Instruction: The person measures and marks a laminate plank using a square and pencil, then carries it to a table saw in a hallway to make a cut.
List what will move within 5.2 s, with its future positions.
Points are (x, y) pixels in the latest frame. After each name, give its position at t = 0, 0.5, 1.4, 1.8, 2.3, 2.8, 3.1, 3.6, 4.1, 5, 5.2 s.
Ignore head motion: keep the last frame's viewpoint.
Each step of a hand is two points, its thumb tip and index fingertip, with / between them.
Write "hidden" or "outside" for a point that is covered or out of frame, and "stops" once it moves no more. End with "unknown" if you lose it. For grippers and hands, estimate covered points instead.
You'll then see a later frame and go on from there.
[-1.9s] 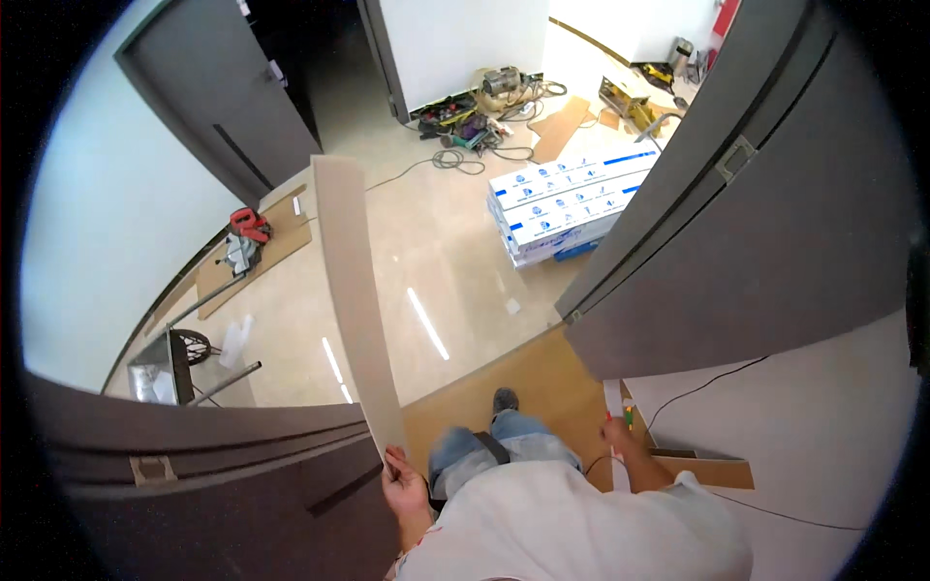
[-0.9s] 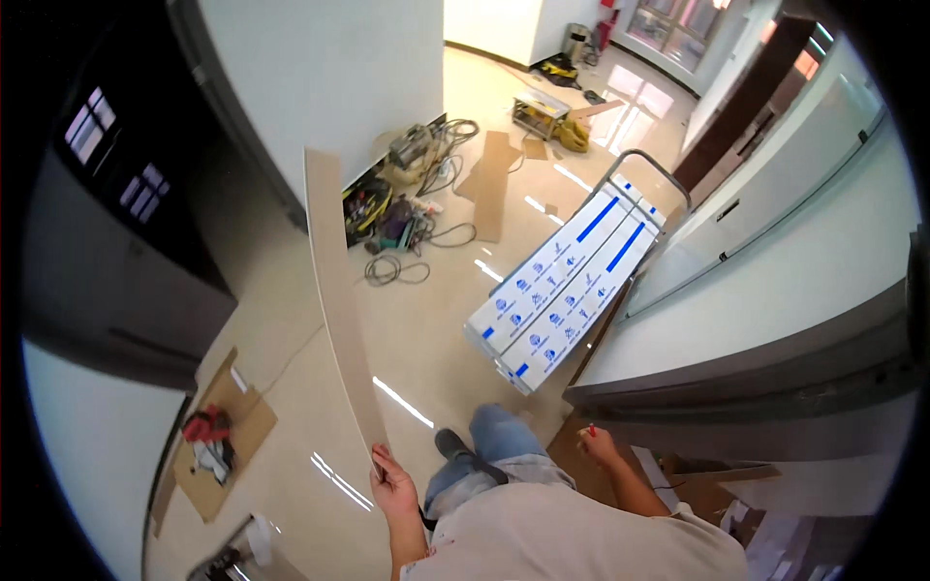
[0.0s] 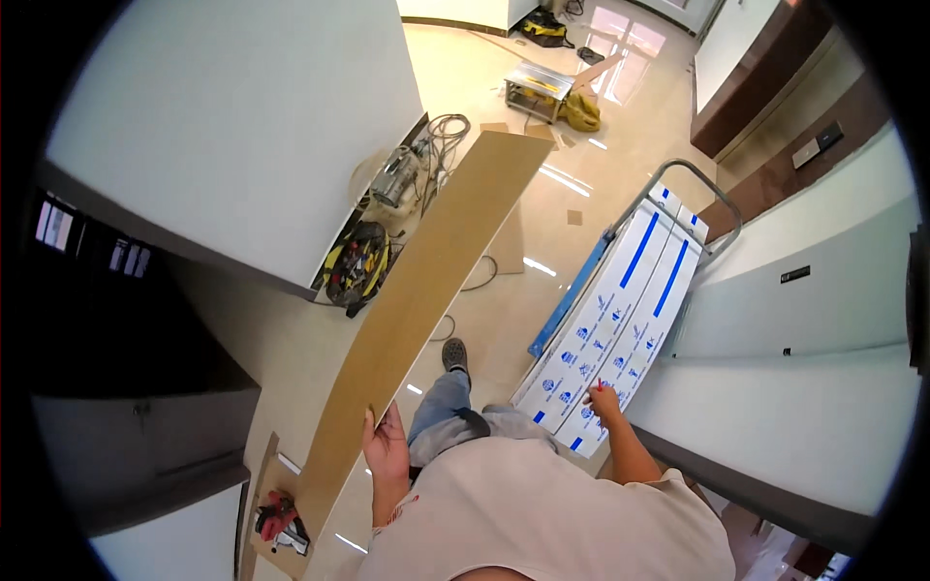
long wood-look laminate plank: (381, 349) (398, 187) (480, 72) (497, 43) (520, 30) (483, 74) (480, 98) (480, 109) (495, 98) stops
red pencil: (599, 388) (610, 389) (682, 103) (666, 107) hidden hidden hidden hidden (523, 65) (530, 67) (530, 67)
left hand: (365, 413)/(367, 396) (363, 243)/(366, 233) (475, 88)/(471, 90) (498, 54)/(493, 56) (511, 22)/(507, 25) (496, 78)/(486, 82) (490, 111)/(482, 113) (485, 121)/(477, 122) stops
right hand: (588, 390)/(583, 393) (603, 378)/(596, 381) (676, 97)/(671, 98) (663, 106)/(661, 110) (637, 67)/(641, 69) (552, 62)/(550, 65) (520, 70)/(516, 72) (511, 69)/(507, 74) (519, 64)/(523, 67) (525, 65)/(530, 68) (526, 65)/(531, 69)

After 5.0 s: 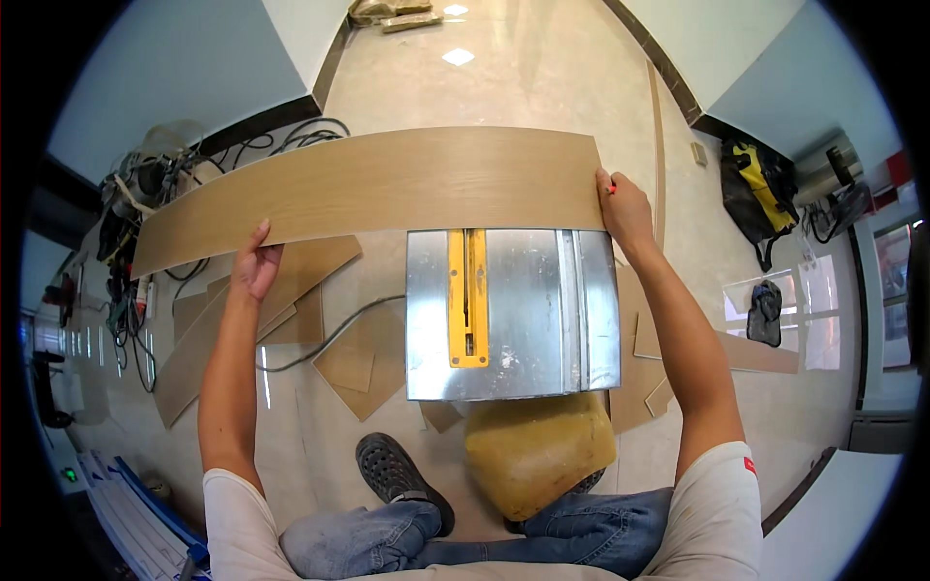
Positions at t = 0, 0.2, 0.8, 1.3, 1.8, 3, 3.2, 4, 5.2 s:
long wood-look laminate plank: (353, 183) (355, 183) (355, 193) (356, 207) (357, 220) (336, 181) (328, 178) (328, 187) (330, 211)
red pencil: (610, 189) (611, 190) (612, 200) (613, 213) (614, 226) (574, 174) (567, 165) (564, 182) (566, 206)
left hand: (263, 223)/(263, 208) (262, 225)/(263, 210) (262, 233)/(264, 219) (258, 247)/(259, 231) (257, 261)/(258, 243) (226, 216)/(226, 205) (231, 211)/(227, 200) (229, 225)/(224, 213) (225, 249)/(224, 236)
right hand: (601, 170)/(610, 195) (601, 172)/(611, 198) (603, 180)/(612, 207) (603, 193)/(612, 220) (607, 206)/(613, 232) (583, 164)/(596, 189) (560, 161)/(574, 181) (551, 176)/(557, 191) (546, 192)/(558, 215)

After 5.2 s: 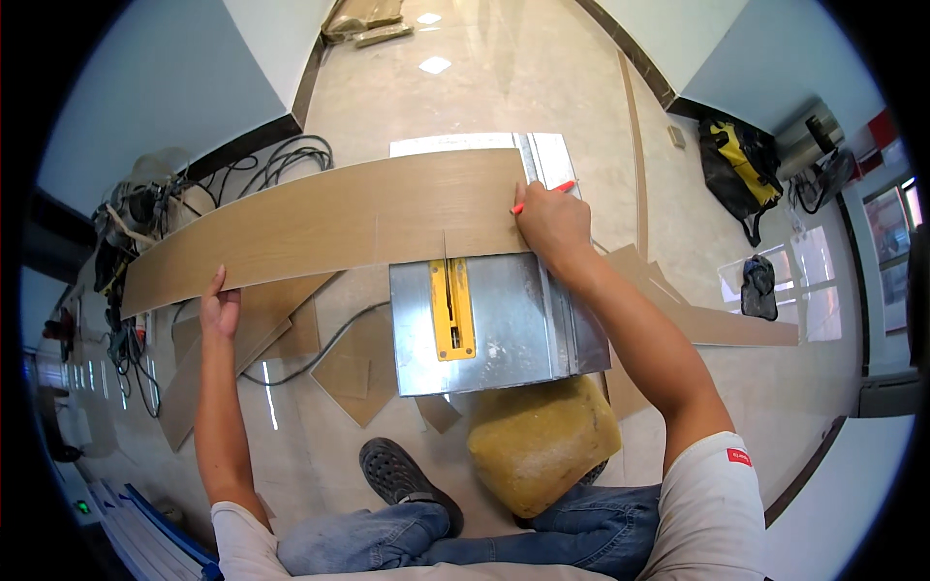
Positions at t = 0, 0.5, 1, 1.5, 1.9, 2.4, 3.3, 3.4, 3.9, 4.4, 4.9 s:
long wood-look laminate plank: (317, 224) (321, 236) (319, 239) (308, 212) (288, 127) (478, 227) (424, 439) (393, 450) (413, 466) (410, 447) (414, 453)
red pencil: (542, 198) (544, 212) (542, 215) (549, 209) (559, 202) (737, 202) (550, 490) (498, 494) (475, 458) (464, 429) (471, 418)
right hand: (521, 186)/(536, 208) (523, 200)/(539, 221) (521, 204)/(536, 224) (553, 150)/(563, 183) (532, 210)/(525, 203) (692, 140)/(572, 153) (512, 498)/(495, 462) (473, 504)/(462, 468) (456, 468)/(469, 456) (452, 438)/(462, 429) (459, 428)/(462, 423)

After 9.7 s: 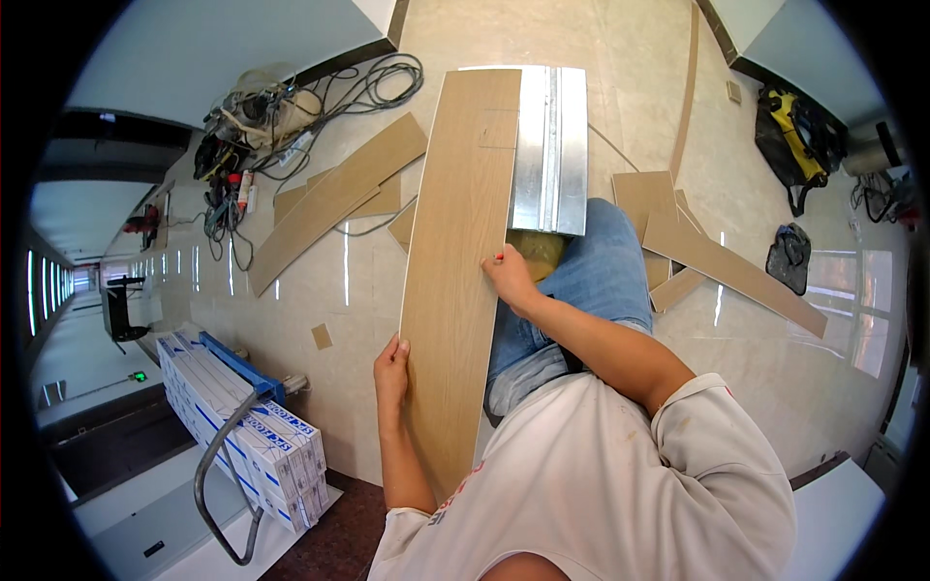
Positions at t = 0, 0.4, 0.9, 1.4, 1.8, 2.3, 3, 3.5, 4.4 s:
long wood-look laminate plank: (452, 275) (454, 273) (454, 272) (453, 276) (452, 280) (453, 287) (451, 290) (437, 270) (400, 221)
red pencil: (498, 257) (500, 254) (500, 254) (497, 257) (499, 261) (498, 272) (495, 283) (493, 266) (548, 52)
left hand: (405, 342)/(403, 333) (407, 339)/(405, 330) (408, 338)/(407, 328) (406, 341)/(404, 331) (406, 347)/(404, 338) (406, 356)/(404, 344) (403, 360)/(401, 349) (399, 356)/(404, 362) (377, 378)/(381, 390)
right hand: (485, 260)/(492, 260) (486, 257)/(493, 257) (487, 257)/(494, 256) (482, 260)/(489, 260) (483, 266)/(490, 265) (482, 275)/(488, 274) (479, 283)/(489, 282) (470, 267)/(480, 266) (535, 49)/(539, 57)

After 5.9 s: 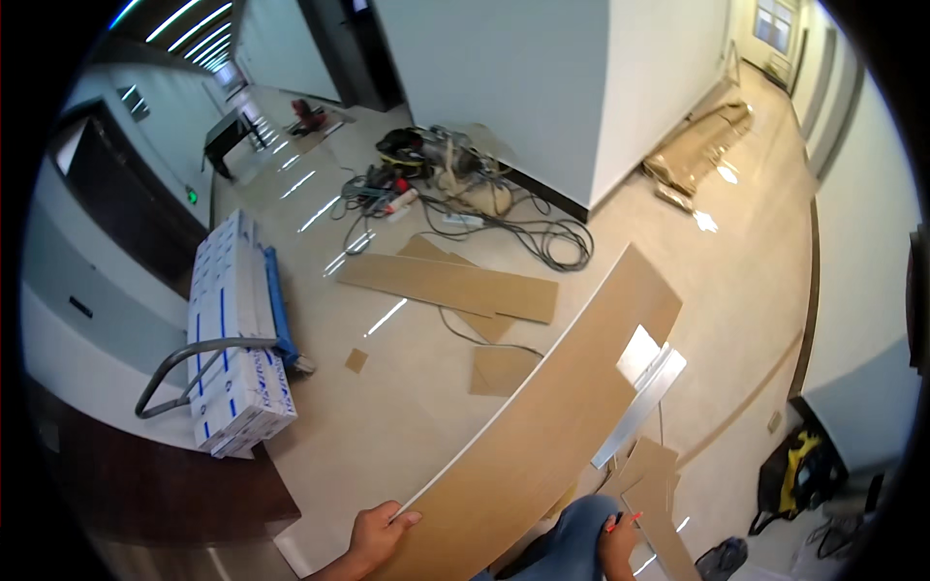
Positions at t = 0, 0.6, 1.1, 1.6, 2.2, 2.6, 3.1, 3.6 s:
long wood-look laminate plank: (509, 472) (266, 484) (147, 353) (162, 268) (217, 261) (217, 225) (220, 187) (205, 227)
left hand: (414, 516)/(400, 524) (204, 548)/(211, 555) (119, 374)/(122, 395) (135, 281)/(136, 300) (191, 281)/(197, 287) (200, 232)/(205, 243) (206, 194)/(213, 203) (199, 226)/(210, 231)
right hand: (611, 519)/(619, 518) outside (478, 442)/(482, 451) (458, 346)/(471, 349) (321, 135)/(324, 138) (286, 139)/(290, 140) (299, 108)/(299, 108) (230, 161)/(232, 163)

